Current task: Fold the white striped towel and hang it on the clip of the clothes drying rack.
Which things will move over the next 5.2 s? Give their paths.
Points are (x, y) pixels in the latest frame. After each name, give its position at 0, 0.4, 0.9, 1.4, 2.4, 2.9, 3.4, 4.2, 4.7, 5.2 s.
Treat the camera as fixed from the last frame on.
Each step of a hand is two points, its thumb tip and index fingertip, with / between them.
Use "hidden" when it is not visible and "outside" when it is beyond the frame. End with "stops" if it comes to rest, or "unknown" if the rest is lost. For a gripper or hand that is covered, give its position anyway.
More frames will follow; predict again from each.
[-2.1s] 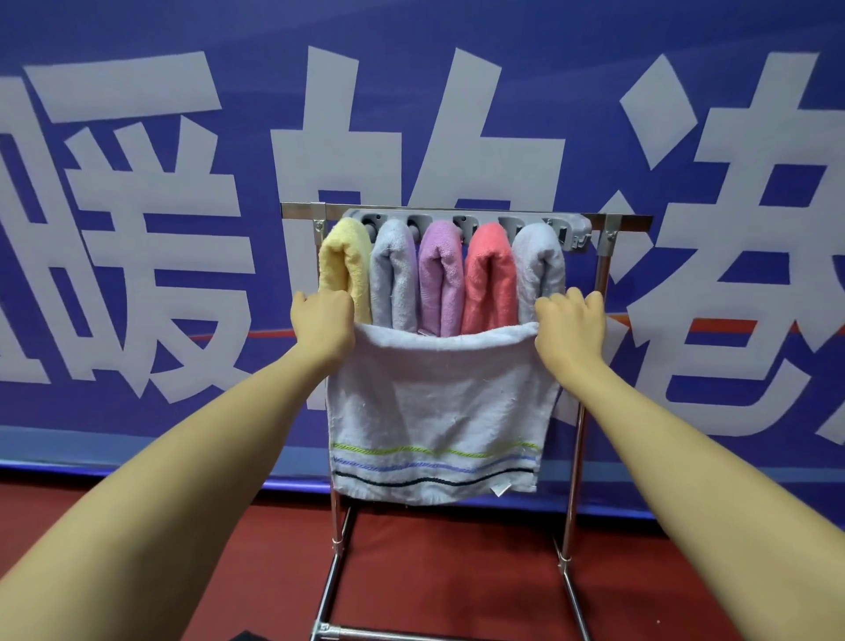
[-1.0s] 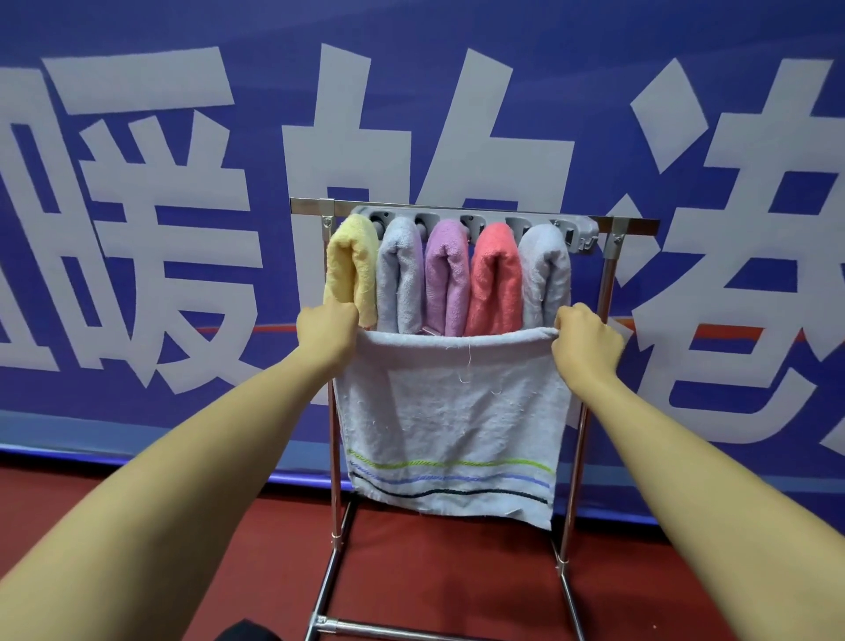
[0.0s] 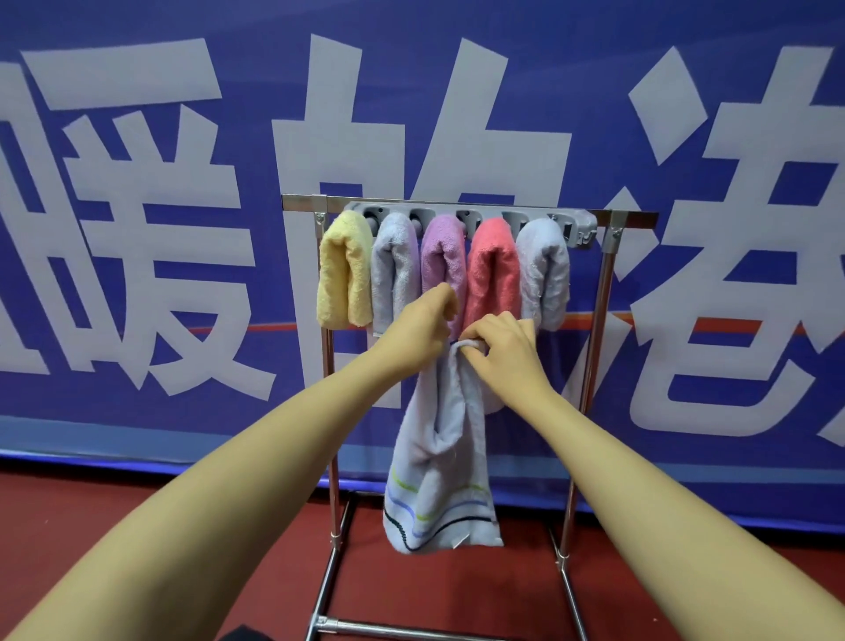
white striped towel: (442, 449) (461, 451) (470, 421) (458, 431) (442, 422) (438, 432) (443, 429) (449, 437) (442, 413) (457, 417)
left hand: (437, 327)/(452, 316) (457, 335)/(468, 315) (457, 370)/(445, 367) (421, 348)/(389, 353) (411, 324)/(412, 318) (420, 326)/(416, 326) (426, 325)/(415, 332) (454, 337)/(449, 334) (442, 319)/(453, 312) (434, 322)/(440, 314)
right hand: (465, 341)/(465, 346) (465, 347)/(473, 348) (484, 318)/(494, 322) (501, 328)/(514, 332) (508, 334)/(492, 323) (459, 334)/(456, 327) (441, 334)/(438, 331) (483, 350)/(465, 335) (480, 329)/(477, 320) (482, 329)/(475, 308)

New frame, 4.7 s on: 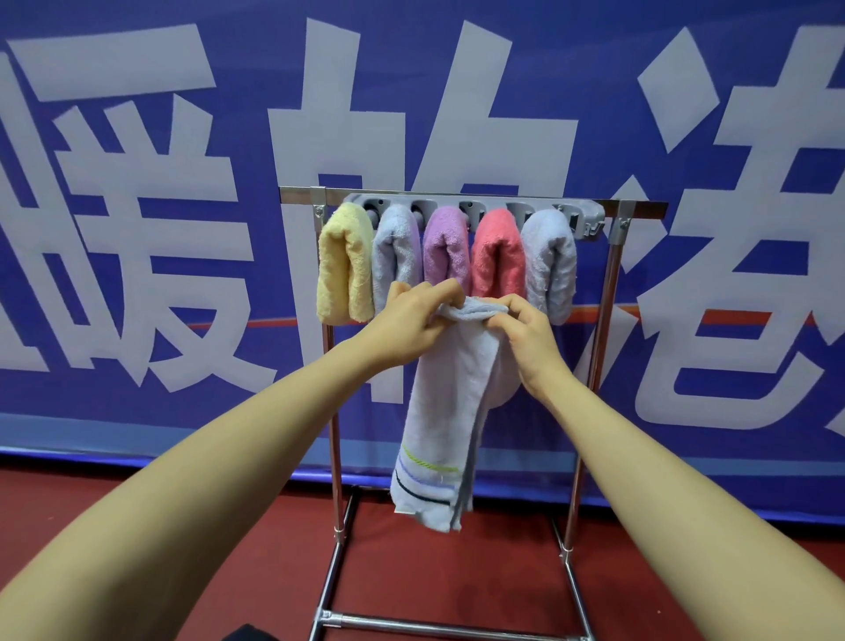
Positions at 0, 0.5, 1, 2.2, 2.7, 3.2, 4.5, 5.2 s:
white striped towel: (446, 412) (463, 416) (479, 414) (443, 374) (449, 375) (491, 330) (596, 255) (595, 272)
left hand: (446, 315)/(457, 308) (438, 318)/(444, 310) (452, 322)/(433, 312) (424, 318)/(431, 315) (435, 315)/(441, 323) (462, 309)/(454, 301) (589, 213)/(591, 199) (600, 247)/(583, 229)
right hand: (485, 325)/(483, 316) (488, 325)/(480, 303) (490, 313)/(470, 296) (464, 365)/(454, 322) (477, 348)/(475, 333) (527, 307)/(523, 292) (627, 249)/(625, 218) (617, 253)/(607, 217)

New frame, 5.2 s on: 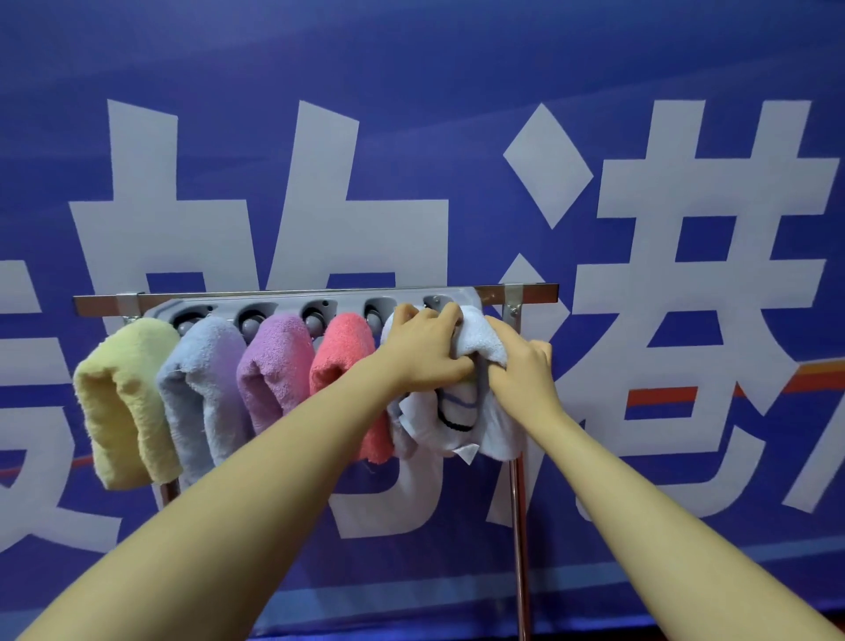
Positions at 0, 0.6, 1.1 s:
left hand: (468, 358)/(453, 331) (406, 370)/(431, 346) (426, 356)/(435, 355)
right hand: (500, 357)/(482, 312) (458, 363)/(486, 360) (490, 396)/(496, 359)

